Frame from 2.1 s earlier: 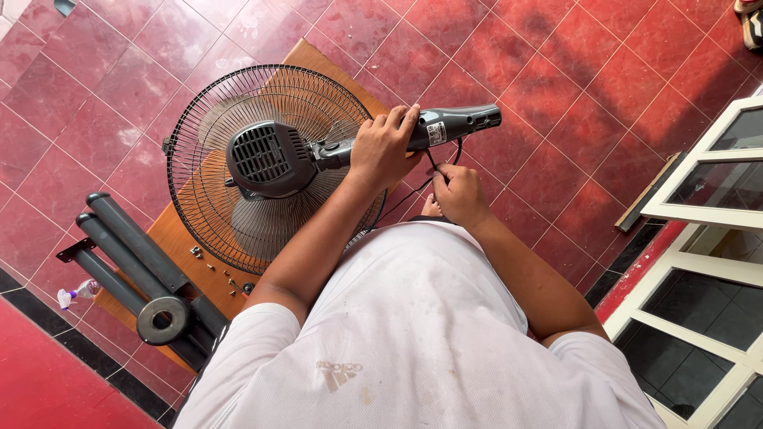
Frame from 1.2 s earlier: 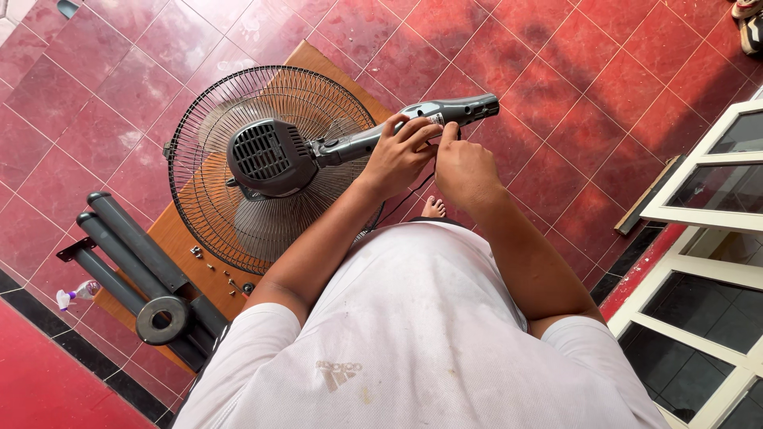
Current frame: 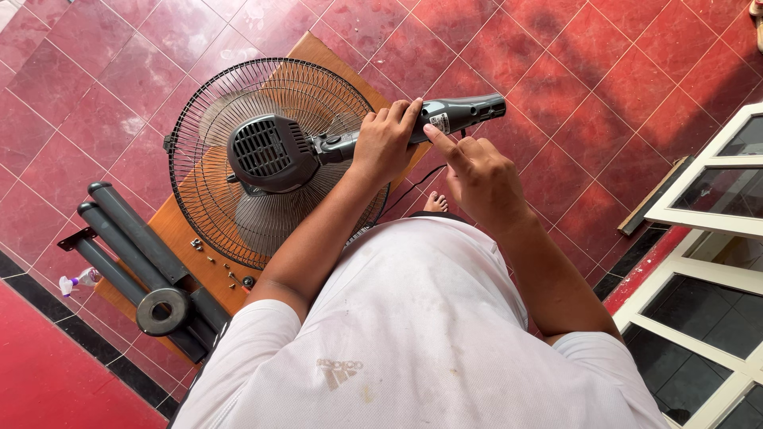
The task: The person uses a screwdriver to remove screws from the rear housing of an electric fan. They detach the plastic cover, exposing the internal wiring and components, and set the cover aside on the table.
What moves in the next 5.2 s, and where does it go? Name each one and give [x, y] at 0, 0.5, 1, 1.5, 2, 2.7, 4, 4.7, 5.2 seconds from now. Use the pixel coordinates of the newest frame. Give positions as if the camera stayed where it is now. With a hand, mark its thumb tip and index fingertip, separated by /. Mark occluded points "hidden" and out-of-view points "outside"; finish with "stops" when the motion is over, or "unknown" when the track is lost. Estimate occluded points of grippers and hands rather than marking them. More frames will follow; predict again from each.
black-handled screwdriver: [448, 153] [446, 155] [446, 153] [444, 154] [444, 154] [443, 158] [454, 173] [448, 172] [447, 169]
right hand: [451, 166]/[430, 127] [439, 163]/[446, 118] [438, 157]/[444, 114] [440, 159]/[444, 117] [441, 163]/[442, 141] [429, 157]/[427, 143] [460, 154]/[448, 158] [461, 185]/[451, 173] [458, 185]/[450, 171]

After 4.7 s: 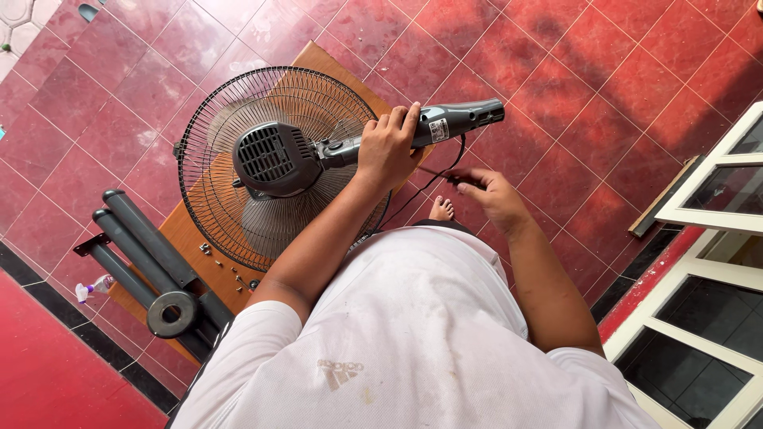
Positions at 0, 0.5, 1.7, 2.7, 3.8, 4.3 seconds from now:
black-handled screwdriver: [451, 176] [449, 174] [443, 166] stops
right hand: [463, 189]/[453, 177] [460, 189]/[452, 176] [443, 170]/[435, 175] [432, 157]/[426, 156] [434, 160]/[428, 163] [437, 166]/[432, 167]

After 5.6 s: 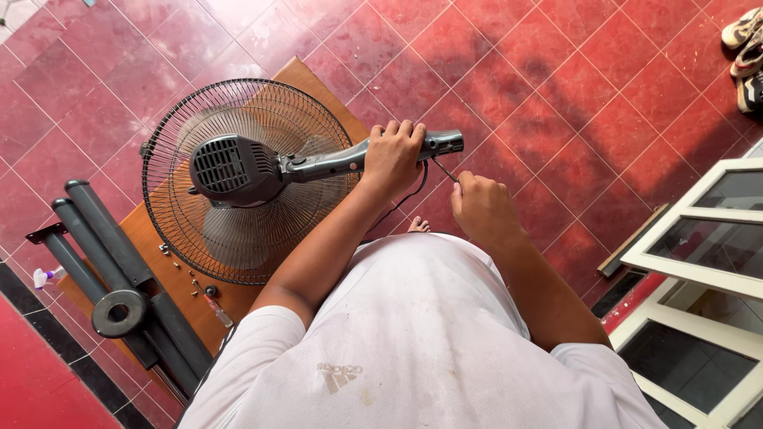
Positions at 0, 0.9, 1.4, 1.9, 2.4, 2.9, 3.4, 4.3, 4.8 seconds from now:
right hand: [456, 185]/[464, 190] [452, 183]/[453, 160] [453, 170]/[464, 155] [448, 180]/[453, 165] [441, 180]/[462, 188] [438, 183]/[441, 170] [441, 180]/[446, 139] [445, 181]/[443, 145] [451, 185]/[431, 146]

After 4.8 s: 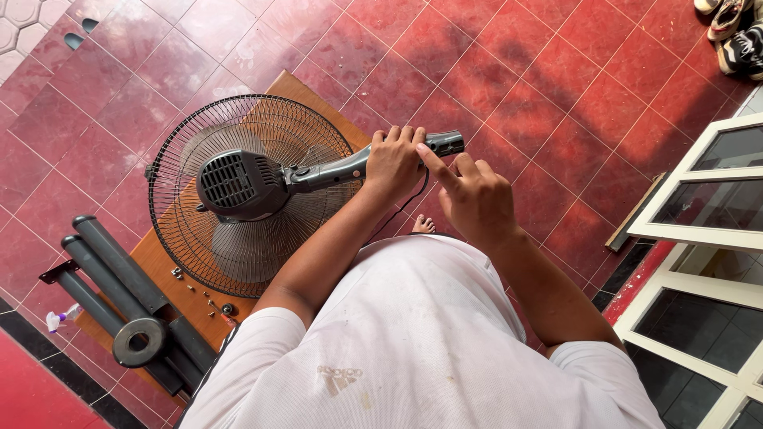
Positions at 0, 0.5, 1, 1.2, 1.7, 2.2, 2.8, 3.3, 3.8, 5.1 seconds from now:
black-handled screwdriver: [452, 169] [449, 171] [446, 172] [445, 173] [447, 171] [447, 170] [452, 178] [454, 177] [452, 177] [470, 190]
right hand: [448, 182]/[423, 147] [447, 179]/[437, 139] [433, 174]/[448, 136] [440, 174]/[440, 144] [446, 172]/[440, 133] [451, 169]/[459, 135] [454, 184]/[460, 143] [452, 179]/[461, 137] [443, 185]/[460, 140] [467, 190]/[472, 181]

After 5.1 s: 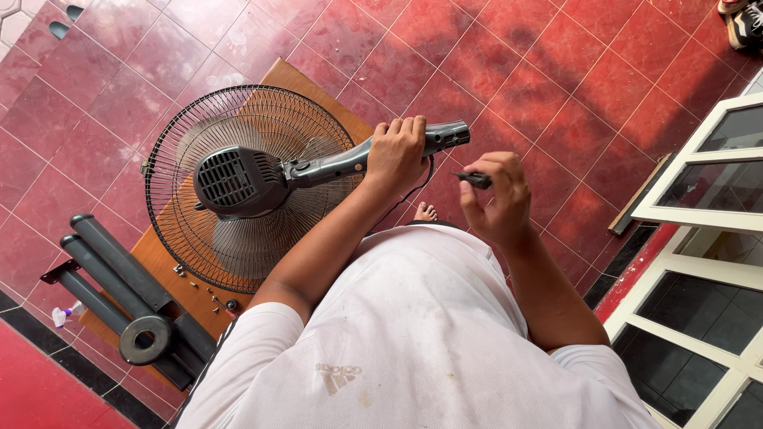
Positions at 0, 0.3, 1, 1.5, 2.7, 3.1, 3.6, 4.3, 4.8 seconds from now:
black electric fan head with grey neck: [256, 181] [258, 182] [275, 177] [275, 174] [277, 174] stops
black-handled screwdriver: [471, 179] [450, 166] [455, 133] [452, 131] [424, 134] [428, 137] [417, 134] [408, 125] [411, 130]
left hand: [421, 155]/[419, 126] [414, 152]/[414, 122] [368, 172]/[362, 147] [372, 172]/[366, 145] [353, 171]/[349, 156] [353, 168]/[348, 138] [338, 169]/[337, 146] [342, 172]/[343, 153] [340, 175]/[344, 153]
right hand: [468, 180]/[472, 170] [438, 169]/[439, 142] [408, 150]/[392, 125] [407, 149]/[392, 126] [384, 161]/[374, 146] [382, 161]/[372, 144] [378, 164]/[370, 148] [375, 164]/[351, 146] [377, 161]/[375, 153]

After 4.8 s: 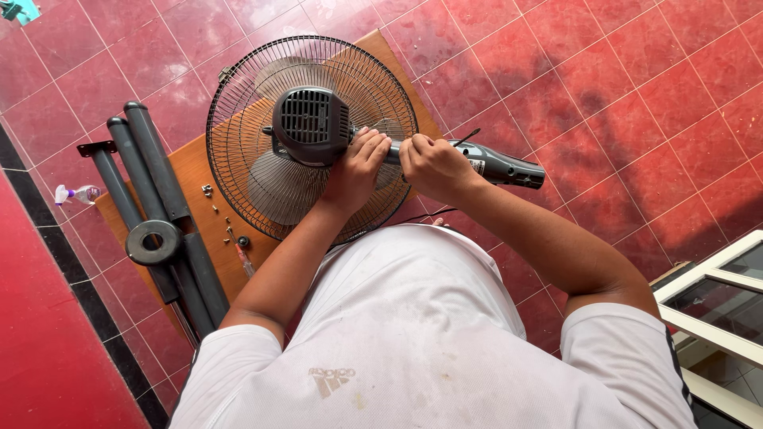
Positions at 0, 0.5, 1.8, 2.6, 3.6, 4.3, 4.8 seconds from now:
black electric fan head with grey neck: [323, 131] [322, 132] [325, 141] [325, 141] [325, 141] [340, 130] [345, 131]
black-handled screwdriver: [459, 142] [458, 140] [355, 198] [282, 294] hidden [291, 260] [291, 260]
left hand: [376, 157]/[387, 138] [375, 156]/[386, 138] [349, 207]/[342, 197] [283, 296]/[277, 288] [315, 229]/[311, 219] [398, 153]/[408, 123] [402, 152]/[412, 117]
right hand: [416, 158]/[417, 150] [413, 156]/[417, 153] [376, 194]/[357, 176] [296, 282]/[289, 273] [329, 222]/[320, 205] [431, 162]/[428, 139] [436, 161]/[431, 144]

